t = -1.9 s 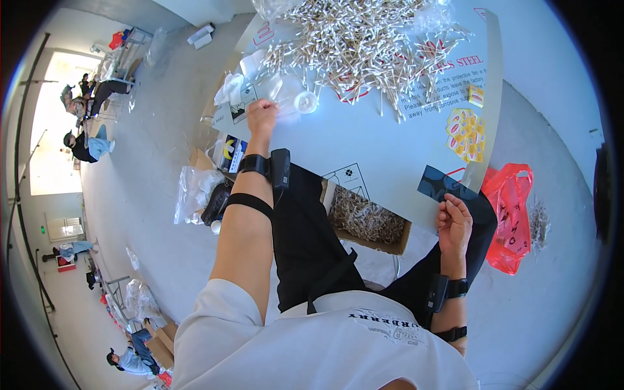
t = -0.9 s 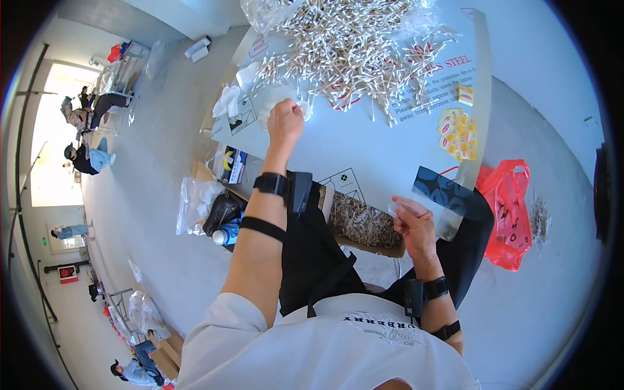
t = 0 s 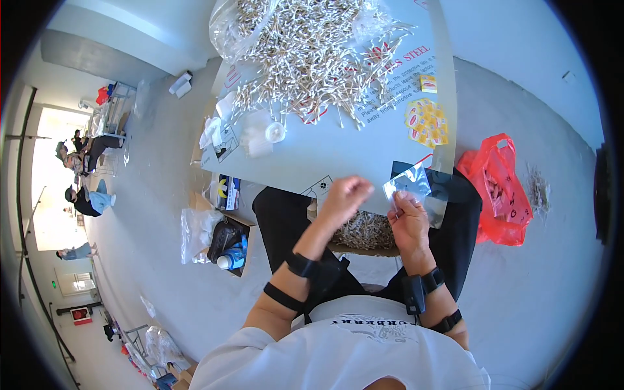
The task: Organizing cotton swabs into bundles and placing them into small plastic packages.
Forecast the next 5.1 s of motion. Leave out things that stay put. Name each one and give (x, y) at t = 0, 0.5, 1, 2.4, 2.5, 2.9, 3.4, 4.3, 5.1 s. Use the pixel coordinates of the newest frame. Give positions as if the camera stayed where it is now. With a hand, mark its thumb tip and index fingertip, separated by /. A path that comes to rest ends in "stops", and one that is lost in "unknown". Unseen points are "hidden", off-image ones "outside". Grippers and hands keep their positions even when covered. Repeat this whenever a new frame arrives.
small clear plastic bag: (408, 183) (410, 193) (424, 192) (486, 175) (488, 175) (481, 189) (476, 192) (472, 193) (457, 189)
left hand: (367, 186)/(368, 188) (385, 197)/(384, 203) (399, 195)/(392, 201) (458, 160)/(459, 158) (464, 160)/(465, 159) (463, 170)/(465, 169) (463, 174)/(464, 171) (453, 173)/(450, 170) (437, 167)/(435, 165)
right hand: (399, 193)/(403, 194) (398, 196)/(400, 195) (401, 193)/(398, 197) (470, 197)/(459, 198) (473, 188)/(465, 188) (465, 193)/(462, 195) (469, 195)/(463, 197) (448, 192)/(448, 198) (424, 195)/(427, 207)

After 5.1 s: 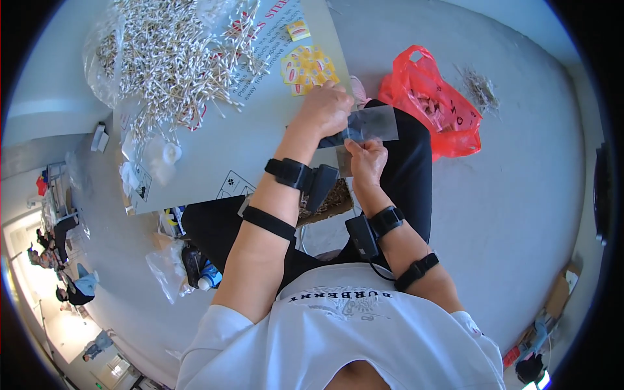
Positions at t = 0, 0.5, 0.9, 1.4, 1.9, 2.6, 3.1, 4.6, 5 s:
bundle of cotton swabs: hidden hidden hidden (260, 125) (267, 124) (260, 124) (261, 119) (270, 125) (276, 140)
left hand: (346, 110)/(343, 109) (239, 111)/(235, 111) (234, 107)/(224, 111) (266, 142)/(255, 129) (283, 143)/(256, 124) (278, 135)/(240, 111) (249, 134)/(230, 115) (260, 129)/(256, 121) (256, 95)/(251, 91)
right hand: (346, 143)/(354, 153) (343, 152)/(350, 157) (292, 145)/(299, 146) (283, 134)/(270, 108) (280, 112)/(272, 107) (306, 184)/(307, 181) (300, 137)/(299, 123) (280, 117)/(278, 107) (286, 124)/(286, 121)

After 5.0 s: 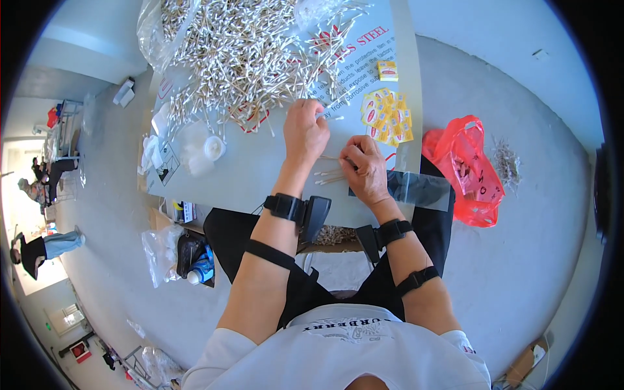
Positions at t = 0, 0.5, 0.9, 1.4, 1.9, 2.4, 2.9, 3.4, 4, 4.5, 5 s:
bundle of cotton swabs: (332, 173) (332, 168) (335, 168) (331, 168) (336, 165) (336, 164) (333, 165) (336, 163) (344, 161) stops
left hand: (323, 118)/(320, 113) (316, 116)/(319, 115) (302, 89)/(303, 85) (312, 117)/(314, 114) (282, 130)/(267, 125) (288, 144)/(285, 142) (282, 130)/(275, 128) (296, 121)/(299, 115) (333, 147)/(335, 139) (336, 152)/(329, 127) (332, 148)/(324, 126)
right hand: (347, 160)/(349, 158) (344, 165)/(351, 160) (345, 163)/(350, 159) (346, 162)/(351, 159) (349, 159)/(354, 148) (349, 158)/(352, 148) (349, 158)/(352, 152) (350, 158)/(354, 146) (366, 94)/(360, 88) (357, 128)/(354, 121) (355, 145)/(352, 134)

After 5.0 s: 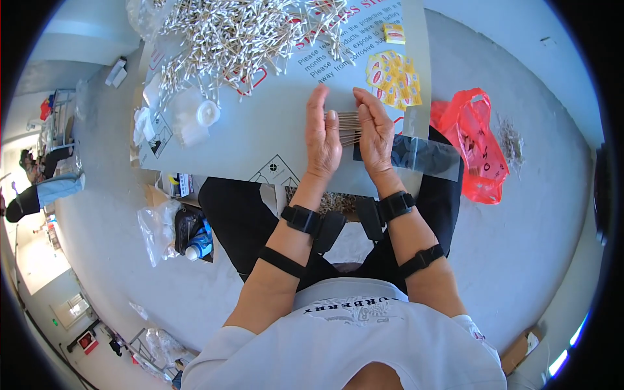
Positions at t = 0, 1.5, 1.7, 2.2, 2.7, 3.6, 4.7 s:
left hand: (332, 110)/(323, 87) (328, 124)/(325, 110) (334, 121)/(334, 116) (332, 121)/(329, 117) (331, 175)/(330, 174) (341, 135)/(345, 126) (334, 105)/(331, 87)
right hand: (357, 107)/(353, 95) (378, 125)/(380, 118) (363, 133)/(366, 127) (372, 113)/(375, 111) (352, 56)/(359, 55) (380, 124)/(382, 120) (385, 111)/(378, 95)

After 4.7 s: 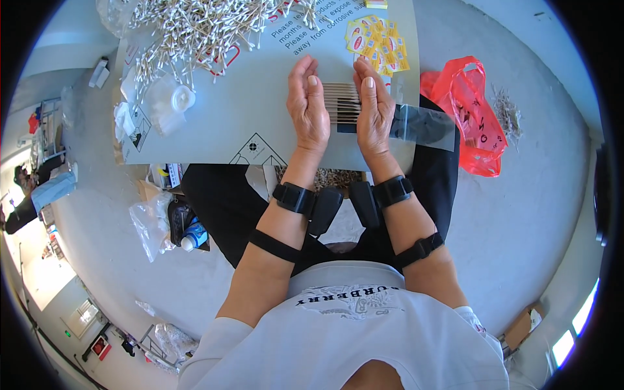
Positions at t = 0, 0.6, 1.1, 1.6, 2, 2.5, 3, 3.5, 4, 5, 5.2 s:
bundle of cotton swabs: (341, 103) (340, 107) (345, 107) (346, 105) (355, 106) (383, 107) (387, 112) (392, 118) (391, 121) (399, 122) (399, 122)
yellow paper label: hidden hidden hidden hidden hidden hidden hidden hidden (353, 44) (375, 78) (387, 103)
left hand: (312, 75)/(308, 58) (285, 81)/(291, 66) (357, 141)/(338, 89) (354, 135)/(342, 89) (365, 135)/(347, 90) (396, 134)/(371, 90) unknown
right hand: (370, 78)/(361, 62) (380, 84)/(371, 70) (360, 128)/(358, 89) (359, 120)/(357, 97) (399, 124)/(410, 126) (402, 121)/(409, 125) (402, 122)/(406, 125) (400, 122)/(400, 123) (397, 126)/(400, 129) (396, 86)/(398, 82) (396, 103)/(395, 104)

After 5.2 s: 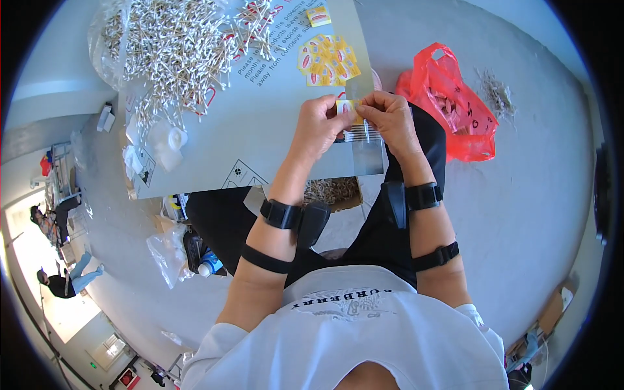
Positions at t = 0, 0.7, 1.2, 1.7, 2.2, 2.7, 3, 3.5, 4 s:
yellow paper label: (348, 110) (349, 124) (361, 123) (364, 125) (366, 125) (368, 123) stops
loose handful of cotton swabs: hidden hidden hidden hidden hidden hidden (200, 104) (245, 109) (257, 107)
left hand: (353, 116)/(349, 115) (339, 121)/(334, 125) (355, 122)/(344, 120) (366, 146)/(334, 107) (372, 147)/(336, 109) (254, 112)/(225, 100) (217, 109)/(208, 108) (250, 128)/(242, 115) (249, 90)/(250, 87)
right hand: (357, 109)/(357, 110) (385, 143)/(382, 156) (390, 117)/(386, 124) (386, 112)/(383, 115) (389, 117)/(386, 118) (397, 109)/(409, 98) (311, 133)/(308, 129) (287, 121)/(278, 101) (286, 128)/(278, 111)

